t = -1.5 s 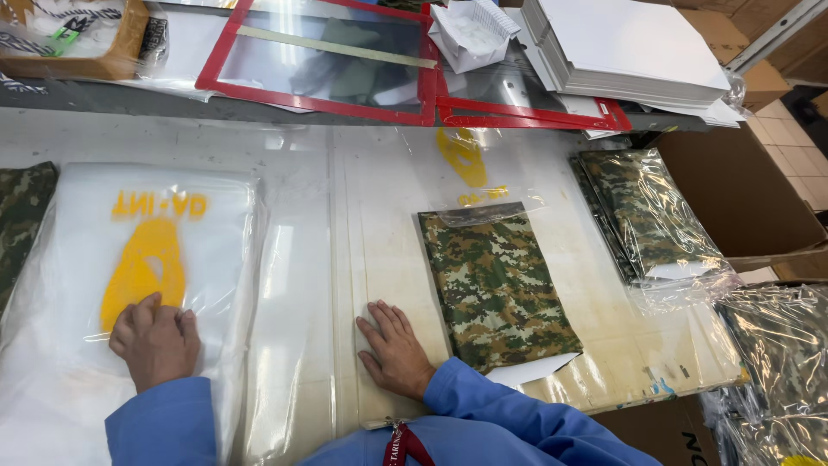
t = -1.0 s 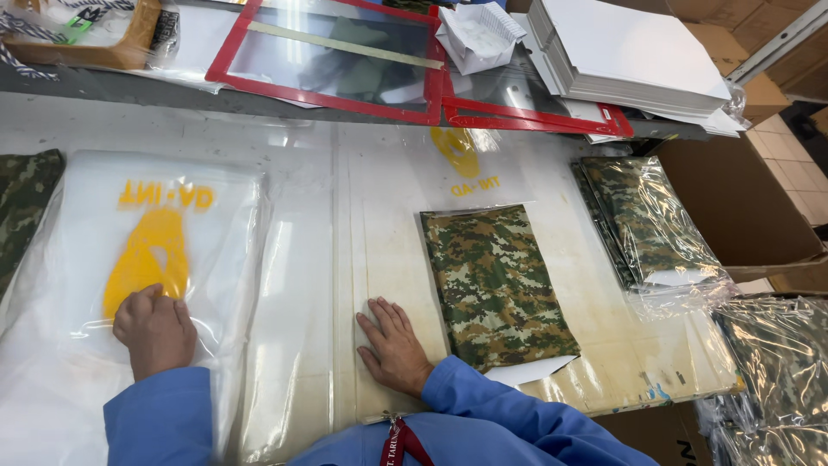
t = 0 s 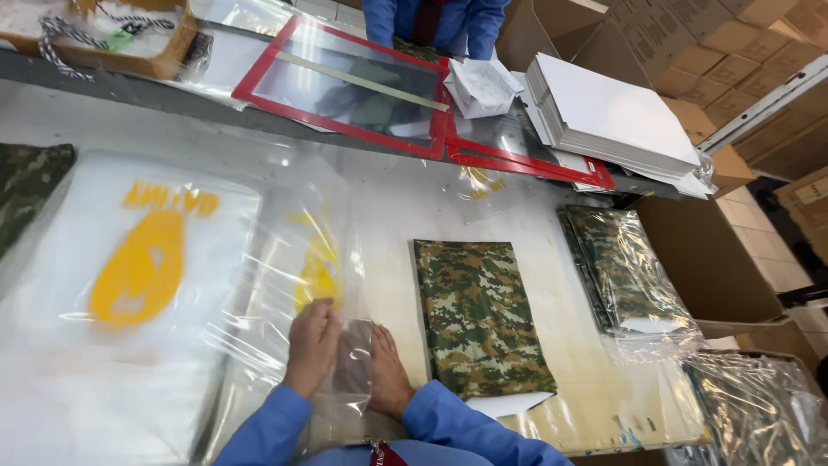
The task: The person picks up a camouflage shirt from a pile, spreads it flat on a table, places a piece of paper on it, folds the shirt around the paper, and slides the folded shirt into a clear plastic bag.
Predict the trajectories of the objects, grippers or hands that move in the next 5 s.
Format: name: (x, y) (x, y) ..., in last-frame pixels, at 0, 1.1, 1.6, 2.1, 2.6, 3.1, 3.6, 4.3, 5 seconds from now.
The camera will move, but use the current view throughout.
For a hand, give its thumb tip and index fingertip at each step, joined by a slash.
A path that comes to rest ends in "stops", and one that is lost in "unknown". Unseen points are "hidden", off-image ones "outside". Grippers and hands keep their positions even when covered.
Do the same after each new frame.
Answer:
clear plastic bag with yellow logo: (310, 285) (379, 327) (529, 315) (518, 308) (521, 309) (528, 317) (515, 308) (544, 310) (535, 316)
left hand: (337, 319)/(339, 318) (425, 438)/(410, 381) (511, 430)/(507, 404) (483, 416)/(502, 379) (499, 376)/(508, 369) (525, 409)/(536, 415) (518, 411)/(533, 399) (549, 352)/(545, 315) (544, 362)/(541, 347)
right hand: (341, 385)/(359, 333) (442, 356)/(436, 335) (586, 371)/(588, 385) (576, 357)/(572, 360) (579, 337)/(574, 342) (563, 350)/(567, 358) (560, 350)/(553, 345) (563, 335)/(540, 330) (533, 352)/(543, 383)

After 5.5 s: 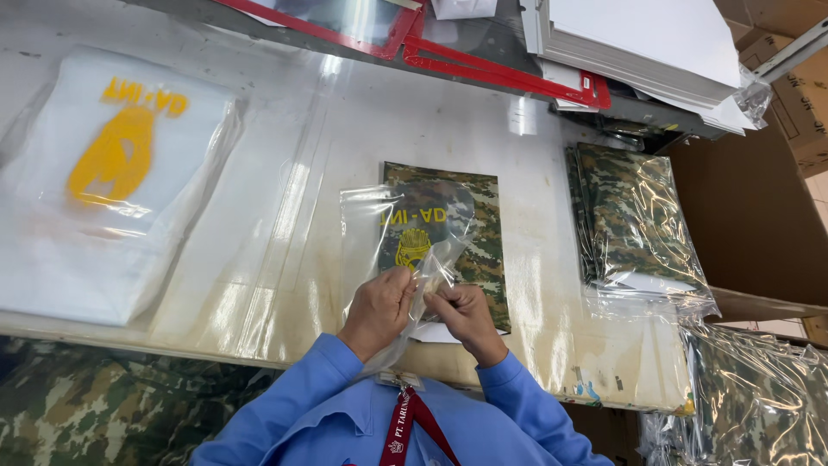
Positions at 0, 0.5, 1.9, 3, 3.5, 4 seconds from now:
clear plastic bag with yellow logo: (406, 259) (389, 271) (466, 241) (465, 229) (462, 226) (463, 233)
left hand: (418, 289)/(408, 302) (441, 293)/(425, 306) (493, 340)/(468, 283) (448, 304)/(427, 256) (460, 318)/(425, 266) (455, 342)/(422, 295)
right hand: (425, 300)/(439, 325) (475, 308)/(468, 309) (473, 281)/(476, 257) (514, 307)/(549, 266) (500, 317)/(505, 287) (504, 338)/(523, 294)

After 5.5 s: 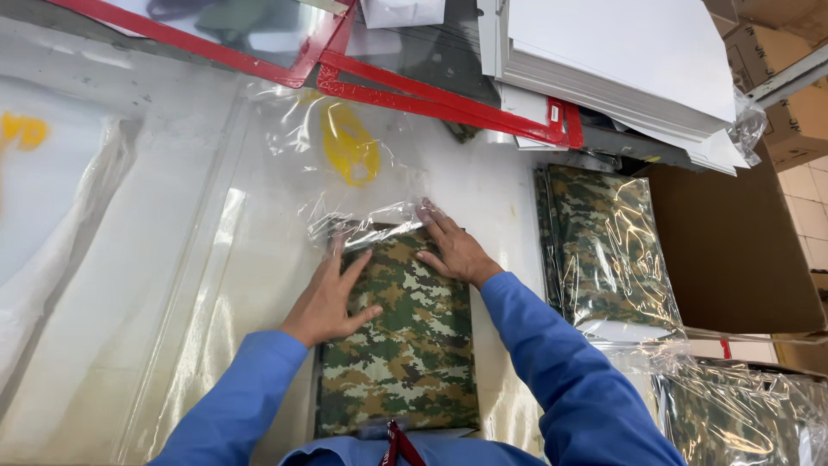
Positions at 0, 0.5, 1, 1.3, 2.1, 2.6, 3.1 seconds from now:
clear plastic bag with yellow logo: (347, 155) (343, 168) (335, 185) (335, 188) (334, 176) (352, 178) (373, 183)
left hand: (387, 315)/(372, 260) (349, 325)/(343, 305) (437, 280)/(429, 233) (431, 260)/(429, 250) (425, 245)/(425, 241) (428, 255)/(425, 260) (317, 275)/(315, 251)
right hand: (414, 263)/(418, 220) (428, 268)/(428, 250) (471, 251)/(485, 244) (461, 273)/(462, 259) (429, 261)/(425, 254) (430, 258)/(439, 245) (446, 268)/(446, 267)

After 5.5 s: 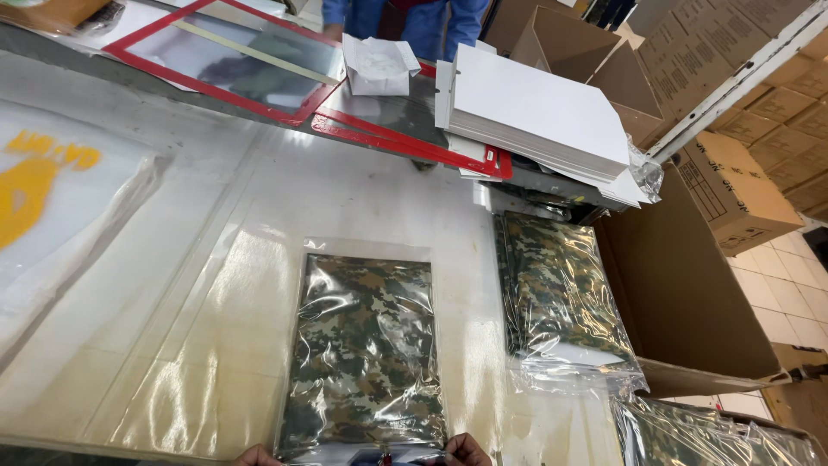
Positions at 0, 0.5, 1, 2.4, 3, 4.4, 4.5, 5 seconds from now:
clear plastic bag with yellow logo: hidden hidden (377, 344) (360, 317) (350, 312) (379, 313) stops
folded camouflage shirt with paper insert: hidden hidden (376, 335) (360, 314) (350, 308) (379, 311) stops

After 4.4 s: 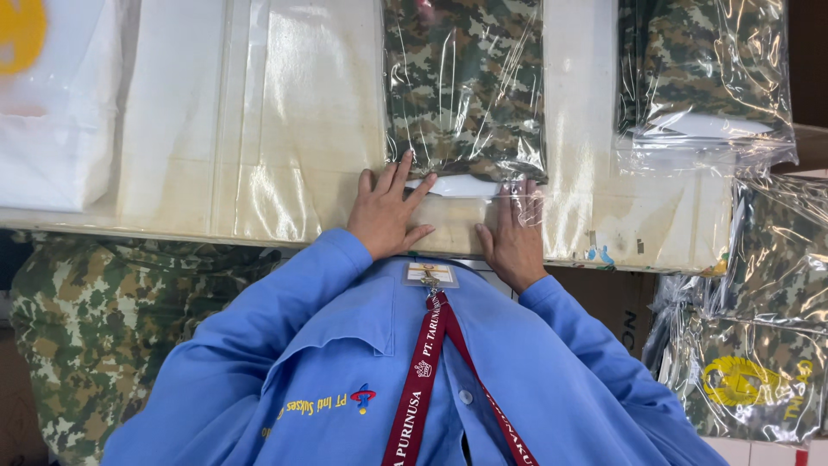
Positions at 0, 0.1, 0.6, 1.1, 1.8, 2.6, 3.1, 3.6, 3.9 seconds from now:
clear plastic bag with yellow logo: (466, 91) (467, 90) (466, 94) (468, 94) (438, 102) (446, 103) (735, 17) (728, 18) outside
folded camouflage shirt with paper insert: (466, 84) (466, 84) (466, 84) (466, 84) (437, 87) (450, 92) (743, 3) (733, 6) outside
left hand: (435, 234)/(435, 182) (442, 229)/(437, 180) (481, 219)/(457, 196) (499, 211)/(499, 175) (364, 230)/(370, 200) (380, 191)/(392, 146) (649, 105)/(665, 52) (653, 120)/(659, 81) (595, 142)/(611, 127)
right hand: (474, 227)/(504, 186) (474, 225)/(498, 187) (474, 213)/(496, 192) (513, 244)/(520, 245) (513, 229)/(514, 217) (510, 178)/(516, 167) (796, 97)/(794, 89) (786, 103)/(797, 104) outside

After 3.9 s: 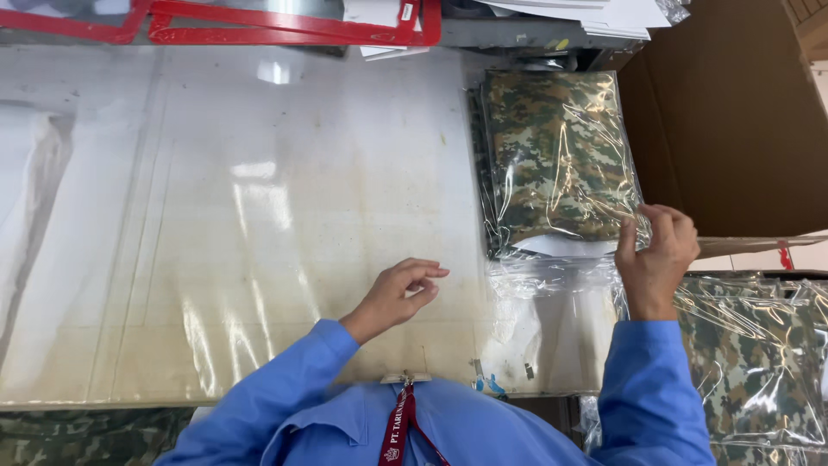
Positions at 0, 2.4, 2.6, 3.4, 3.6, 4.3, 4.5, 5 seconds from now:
unfolded camouflage shirt: hidden outside outside outside outside outside outside (300, 194)

